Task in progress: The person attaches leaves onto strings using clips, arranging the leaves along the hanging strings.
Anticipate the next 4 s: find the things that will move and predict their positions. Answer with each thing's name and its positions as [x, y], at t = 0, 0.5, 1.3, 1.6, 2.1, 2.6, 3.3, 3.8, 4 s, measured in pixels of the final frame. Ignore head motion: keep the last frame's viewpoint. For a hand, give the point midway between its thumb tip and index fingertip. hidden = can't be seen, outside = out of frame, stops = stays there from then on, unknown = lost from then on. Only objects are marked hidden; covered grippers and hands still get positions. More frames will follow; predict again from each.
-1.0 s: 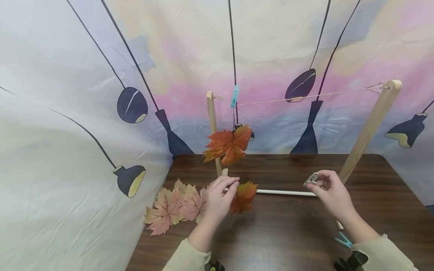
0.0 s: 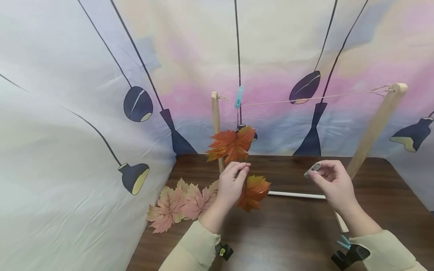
orange maple leaf: [254, 193] [255, 184] [259, 174] [259, 169] [261, 166] [262, 156] [265, 150] [267, 146] [266, 145]
grey clothespin: [313, 170] [308, 158] [307, 130] [304, 124] [290, 116] [287, 107] [272, 93] [267, 95] [265, 98]
left hand: [244, 167] [248, 158] [254, 150] [255, 144] [257, 135] [256, 126] [260, 114] [261, 111] [261, 110]
right hand: [310, 171] [306, 157] [303, 127] [301, 119] [287, 111] [286, 99] [269, 83] [263, 85] [261, 86]

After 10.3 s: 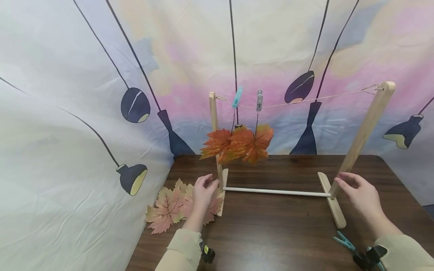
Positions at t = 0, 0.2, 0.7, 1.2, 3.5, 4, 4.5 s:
orange maple leaf: [191, 202] [191, 202] [191, 202] [191, 202] [191, 202] [203, 196] [203, 197]
left hand: [210, 179] [207, 182] [196, 193] [188, 198] [183, 234] [178, 233] [177, 228]
right hand: [335, 177] [334, 184] [337, 192] [341, 199] [339, 243] [329, 236] [328, 235]

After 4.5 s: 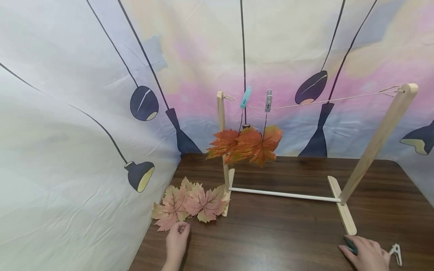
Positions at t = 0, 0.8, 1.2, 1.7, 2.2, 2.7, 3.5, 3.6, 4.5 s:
orange maple leaf: [206, 203] [203, 201] [205, 197] [213, 200] [226, 201] [251, 194] [271, 187] [274, 186] [291, 173]
teal clothespin: [351, 246] [354, 245] [356, 243] [357, 228] [354, 212] [342, 199] [331, 173] [330, 170] [333, 140]
left hand: [182, 226] [183, 203] [186, 195] [196, 190] [213, 184] [240, 172] [264, 165] [268, 163] [286, 144]
right hand: [337, 241] [342, 243] [343, 239] [347, 222] [344, 208] [334, 195] [325, 172] [324, 169] [328, 134]

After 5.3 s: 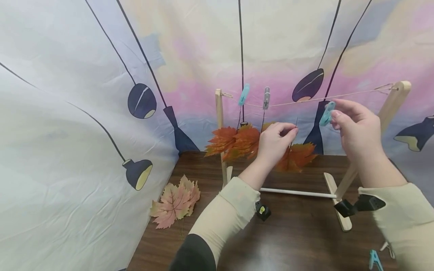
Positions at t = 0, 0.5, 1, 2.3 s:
orange maple leaf: [296, 157] [299, 155] [297, 154] [298, 147]
teal clothespin: [328, 114] [328, 92] [321, 88] [306, 89]
left hand: [293, 128] [298, 121] [295, 119] [297, 112]
right hand: [327, 105] [329, 84] [320, 78] [304, 79]

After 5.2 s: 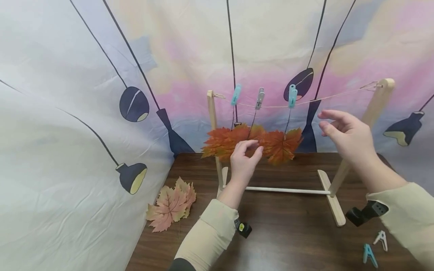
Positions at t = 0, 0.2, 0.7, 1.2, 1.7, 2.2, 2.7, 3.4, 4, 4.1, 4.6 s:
left hand: [255, 144] [249, 152] [238, 171] [226, 186] [219, 192] [208, 197] [195, 204] [182, 214] [174, 226] [174, 228] [185, 228]
right hand: [317, 117] [316, 124] [323, 141] [323, 170] [330, 188] [336, 197] [344, 205] [357, 217] [361, 228] [363, 231] [355, 234]

